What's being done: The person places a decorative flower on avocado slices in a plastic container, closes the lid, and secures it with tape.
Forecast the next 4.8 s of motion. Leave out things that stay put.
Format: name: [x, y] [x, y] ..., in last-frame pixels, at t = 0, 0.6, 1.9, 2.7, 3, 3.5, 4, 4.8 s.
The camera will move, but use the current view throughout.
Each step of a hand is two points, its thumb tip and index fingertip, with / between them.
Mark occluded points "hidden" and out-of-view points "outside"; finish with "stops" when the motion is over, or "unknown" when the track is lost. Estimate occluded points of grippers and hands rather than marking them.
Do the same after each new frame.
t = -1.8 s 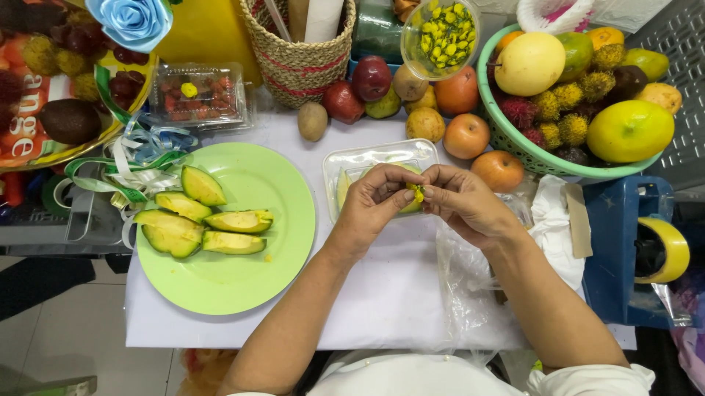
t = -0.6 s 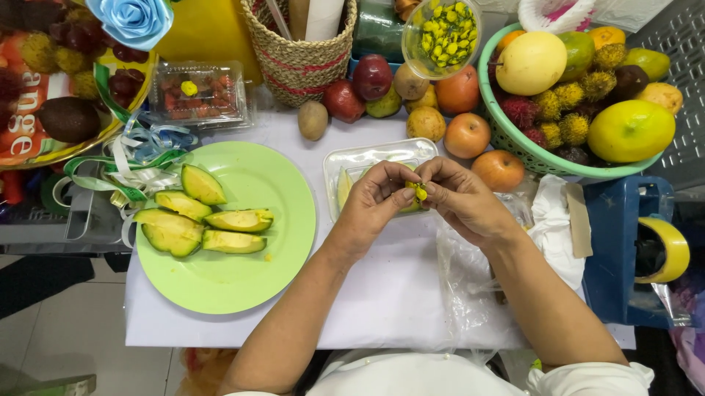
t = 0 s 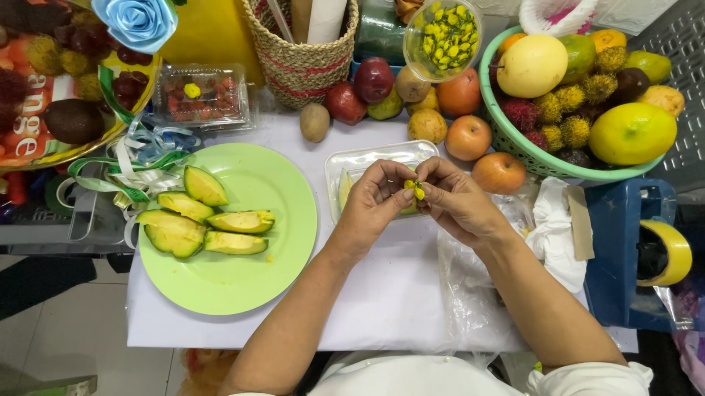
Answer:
small yellow decorative flower: [415, 189] [415, 189] [416, 198] [409, 189] [407, 185] [406, 178] [388, 179] [388, 178]
left hand: [415, 189]/[413, 175] [416, 189]/[412, 177] [414, 198]/[416, 185] [405, 193]/[406, 179] [403, 188]/[405, 176] [399, 180]/[403, 167] [382, 179]/[385, 170] [381, 180]/[385, 173]
right hand: [418, 186]/[419, 179] [415, 185]/[426, 178] [416, 190]/[431, 180] [416, 183]/[417, 187] [421, 176]/[414, 184] [410, 178]/[413, 177] [396, 182]/[399, 178] [397, 179]/[398, 176]

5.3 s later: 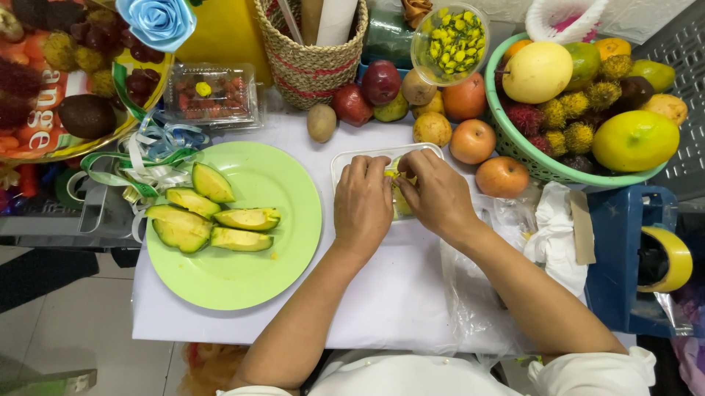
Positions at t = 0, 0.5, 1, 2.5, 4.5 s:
left hand: [384, 181]/[387, 171] [381, 178]/[387, 168] [381, 189]/[388, 175] [373, 183]/[381, 175] [418, 213]/[423, 197]
right hand: [399, 181]/[404, 173] [407, 179]/[406, 172] [407, 182]/[405, 179] [416, 182]/[409, 167] [671, 305]/[671, 304]

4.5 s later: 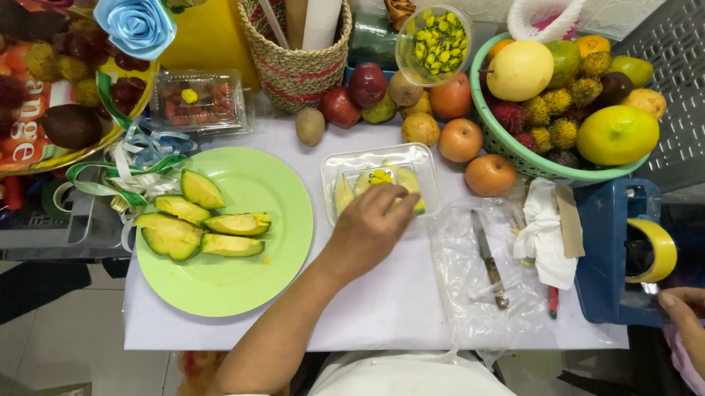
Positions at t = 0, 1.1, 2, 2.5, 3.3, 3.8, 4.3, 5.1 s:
strip of clear tape: [652, 290] [667, 287] [661, 299] [659, 299] [663, 304] [664, 305] [581, 269] [404, 192]
left hand: [409, 212]/[413, 196] [375, 184]/[376, 169] [374, 183]/[375, 169] [375, 183]/[375, 169] [377, 184]/[376, 170] [376, 185]/[375, 171] [373, 179]/[375, 162] [397, 195]/[404, 191]
right hand: [662, 295]/[661, 294] [682, 296]/[673, 301] [673, 318]/[699, 305] [669, 318]/[682, 321] [664, 328]/[665, 329] [666, 327]/[702, 317] unknown

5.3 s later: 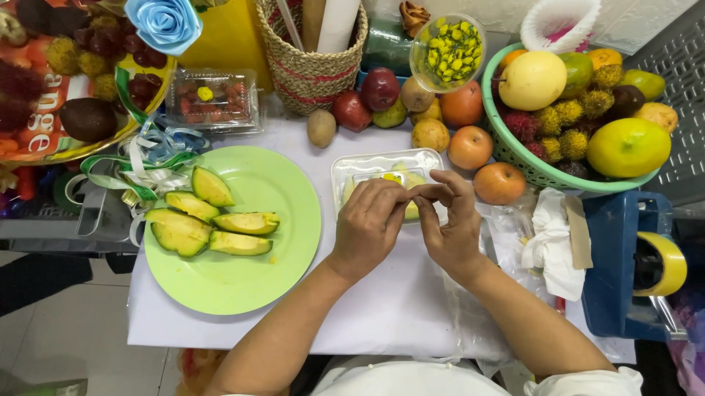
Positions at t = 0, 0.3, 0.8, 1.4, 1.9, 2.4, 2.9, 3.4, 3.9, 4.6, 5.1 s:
strip of clear tape: [410, 195] [407, 193] [404, 194] [402, 186] [403, 190] [396, 189] [393, 194] [396, 192] [406, 192] stops
left hand: [405, 198]/[409, 199] [401, 197]/[404, 201] [398, 194]/[401, 193] [399, 192]/[398, 194] [400, 193]/[405, 183] [392, 189]/[395, 195] [389, 188]/[393, 195] [392, 188]/[398, 190] [402, 194]/[407, 196] [405, 199]/[412, 198] [401, 195]/[407, 181]
right hand: [418, 197]/[433, 171] [416, 196]/[430, 168] [413, 199]/[427, 166] [420, 194]/[436, 152] [424, 194]/[432, 150] [414, 205]/[419, 159] [430, 200]/[417, 161] [429, 206]/[424, 153] [447, 197]/[427, 157] [413, 202]/[414, 194] [416, 195]/[414, 197]

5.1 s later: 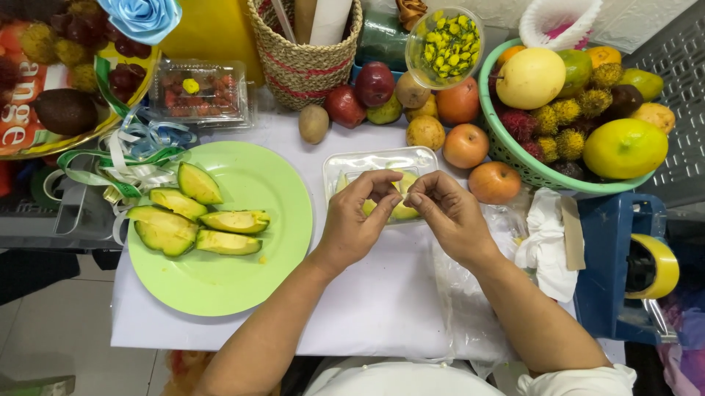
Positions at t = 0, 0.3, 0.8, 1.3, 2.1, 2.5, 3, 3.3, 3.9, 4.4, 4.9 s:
left hand: [396, 194]/[403, 180] [399, 198]/[404, 188] [394, 194]/[400, 190] [393, 193]/[396, 190] [386, 192]/[395, 181] [382, 192]/[394, 179] [389, 196]/[397, 183] [394, 196]/[397, 195] [383, 192]/[386, 195] [378, 191]/[379, 196] [388, 195]/[388, 197]
right hand: [411, 195]/[409, 197] [411, 192]/[410, 193] [408, 193]/[406, 194] [407, 191]/[404, 191] [405, 192]/[401, 192] [398, 195]/[400, 193] [410, 187]/[408, 193] [407, 191]/[404, 195] [397, 197]/[396, 190] [417, 182]/[416, 177] [400, 193]/[408, 173]

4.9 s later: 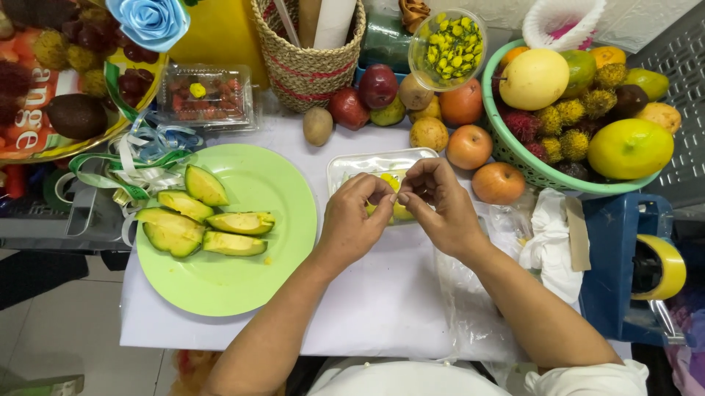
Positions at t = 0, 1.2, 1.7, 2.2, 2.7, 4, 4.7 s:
strip of clear tape: [397, 196] [388, 187] [385, 191] [390, 197] [375, 189] [388, 180] [388, 180]
left hand: [390, 196]/[391, 198] [382, 187]/[382, 184] [377, 191]/[378, 193] [380, 196]/[382, 197] [361, 189]/[363, 193] [374, 180]/[373, 191] [376, 184]/[377, 185]
right hand: [403, 194]/[411, 174] [393, 185]/[411, 166] [391, 187]/[403, 167] [397, 194]/[397, 177] [387, 194]/[389, 181] [398, 180]/[398, 181] [395, 183]/[393, 182]

